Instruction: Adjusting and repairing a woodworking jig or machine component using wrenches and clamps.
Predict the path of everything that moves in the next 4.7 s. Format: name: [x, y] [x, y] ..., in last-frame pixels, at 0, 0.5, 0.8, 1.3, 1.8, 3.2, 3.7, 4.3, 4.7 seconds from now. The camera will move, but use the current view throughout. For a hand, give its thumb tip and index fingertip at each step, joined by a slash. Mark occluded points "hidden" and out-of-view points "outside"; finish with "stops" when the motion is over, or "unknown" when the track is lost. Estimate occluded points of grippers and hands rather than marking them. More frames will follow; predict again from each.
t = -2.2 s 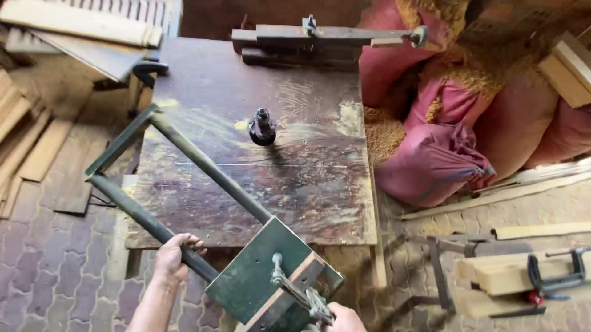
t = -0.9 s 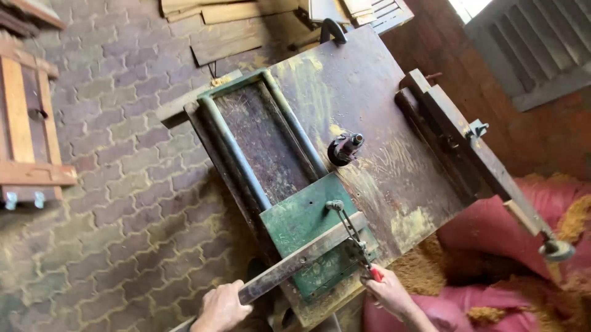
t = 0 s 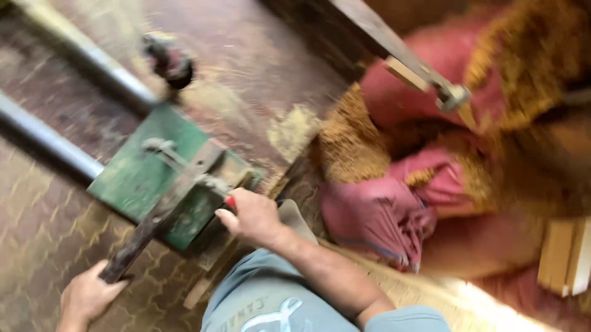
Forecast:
green sliding jig with steel rails, long bar and toggle clamp: [148, 161] [148, 157] [146, 160] [158, 159] [160, 165] [142, 150] [131, 140] [124, 128] [135, 131]
left hand: [130, 277]/[117, 266] [121, 269]/[107, 258] [128, 263]/[111, 253] [128, 267]/[112, 254] [142, 259]/[117, 257] [142, 243]/[129, 228] [110, 221]/[110, 218] [103, 215]/[103, 198] [117, 218]/[105, 192]
right hand: [219, 213]/[234, 203] [224, 205]/[232, 200] [223, 206]/[230, 199] [228, 217]/[231, 188] [224, 201]/[217, 182] [223, 170]/[231, 135] [200, 152]/[227, 144] [211, 154]/[230, 145] [222, 155]/[239, 148]

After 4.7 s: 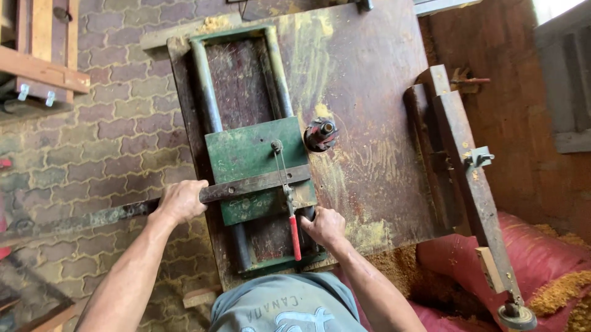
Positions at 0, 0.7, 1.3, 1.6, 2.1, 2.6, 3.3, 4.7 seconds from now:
left hand: [198, 208]/[204, 183] [199, 212]/[206, 188] [203, 213]/[209, 189] [232, 224]/[217, 219] [255, 237]/[240, 247] stops
right hand: [301, 218]/[315, 220] [303, 220]/[318, 223] [303, 220]/[318, 222] [300, 221]/[320, 223] [301, 224]/[317, 223] [300, 227]/[317, 222] [303, 226]/[314, 223] [305, 230]/[319, 224]

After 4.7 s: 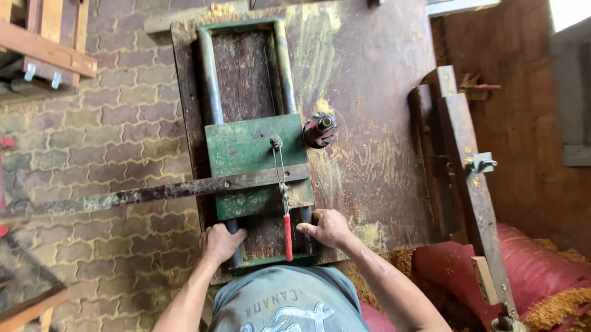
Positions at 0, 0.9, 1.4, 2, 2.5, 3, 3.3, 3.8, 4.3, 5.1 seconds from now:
green sliding jig with steel rails, long bar and toggle clamp: [257, 155] [264, 143] [262, 142] [255, 136] stops
large dark metal C-clamp: hidden hidden hidden hidden hidden outside outside outside outside [264, 297]
left hand: [244, 230]/[232, 239] [244, 239]/[228, 245] [244, 236]/[228, 244] [211, 305]/[201, 299] [171, 321]/[171, 304] [169, 279]/[168, 264] [176, 309]/[172, 295] outside/[193, 324] outside [262, 307]/[253, 307]
right hand: [298, 228]/[314, 223] outside [291, 281]/[297, 275] [329, 298]/[330, 302] outside outside outside unknown

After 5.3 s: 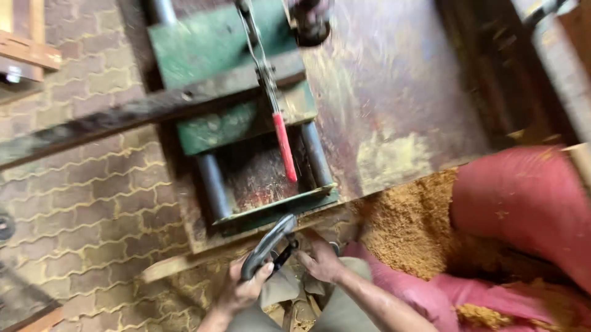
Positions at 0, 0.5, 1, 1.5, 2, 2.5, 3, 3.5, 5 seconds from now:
large dark metal C-clamp: [266, 251] [276, 222] [267, 224] [256, 238] [246, 240] [264, 251] [255, 244] [257, 234] [253, 210]
right hand: [298, 248]/[299, 226] [286, 218]/[281, 213] [295, 221]/[292, 215] [297, 228]/[295, 218] [293, 221]/[299, 212] [290, 219]/[294, 201] [297, 221]/[296, 209] [295, 206]/[293, 198] [301, 188]/[295, 188]

